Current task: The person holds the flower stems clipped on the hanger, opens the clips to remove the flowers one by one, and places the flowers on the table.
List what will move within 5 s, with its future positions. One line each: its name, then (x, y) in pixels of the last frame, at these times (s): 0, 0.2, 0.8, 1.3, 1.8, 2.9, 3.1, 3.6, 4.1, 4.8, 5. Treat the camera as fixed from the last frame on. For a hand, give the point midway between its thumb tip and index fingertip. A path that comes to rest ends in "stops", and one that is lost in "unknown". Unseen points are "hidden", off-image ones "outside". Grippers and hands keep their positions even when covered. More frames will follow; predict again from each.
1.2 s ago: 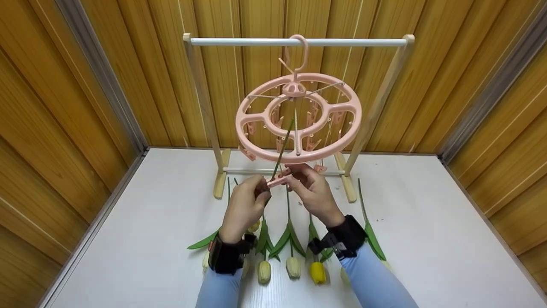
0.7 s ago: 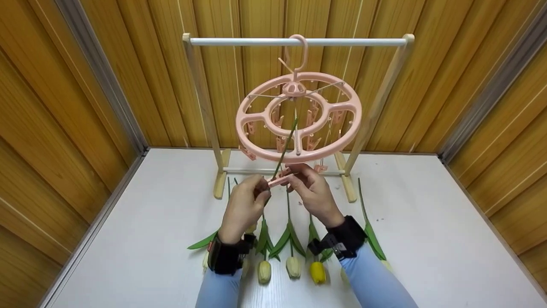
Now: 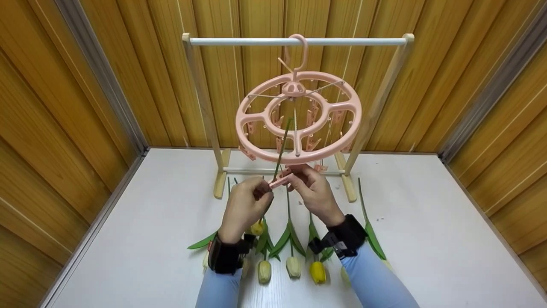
yellow tulip with green stem: (273, 183) (273, 183) (273, 183) (273, 182) (272, 181) (269, 182) (270, 182) (267, 181) (265, 182) (256, 183) (250, 184)
left hand: (275, 196) (275, 196) (276, 196) (275, 196) (274, 196) (273, 195) (273, 195) (272, 195) (269, 192) (261, 194) (255, 194)
right hand: (291, 176) (291, 176) (291, 177) (292, 177) (293, 177) (293, 177) (293, 176) (298, 177) (303, 182) (310, 189) (313, 191)

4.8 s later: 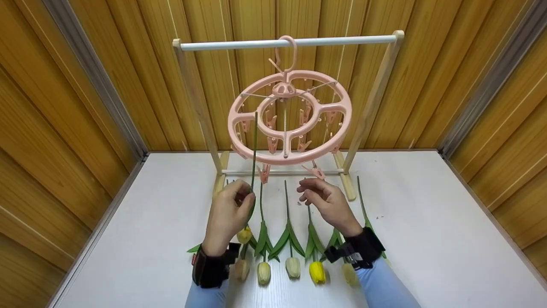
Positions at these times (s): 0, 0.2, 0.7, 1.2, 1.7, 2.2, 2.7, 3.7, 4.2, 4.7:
yellow tulip with green stem: (252, 186) (246, 187) (234, 188) (222, 192) (214, 195) (205, 198) (204, 202) (202, 212) (201, 214) (201, 219)
left hand: (257, 197) (251, 197) (241, 197) (229, 200) (220, 199) (210, 202) (208, 207) (205, 214) (204, 217) (203, 221)
right hand: (307, 190) (310, 192) (315, 195) (317, 200) (318, 202) (315, 204) (309, 207) (295, 214) (293, 216) (288, 221)

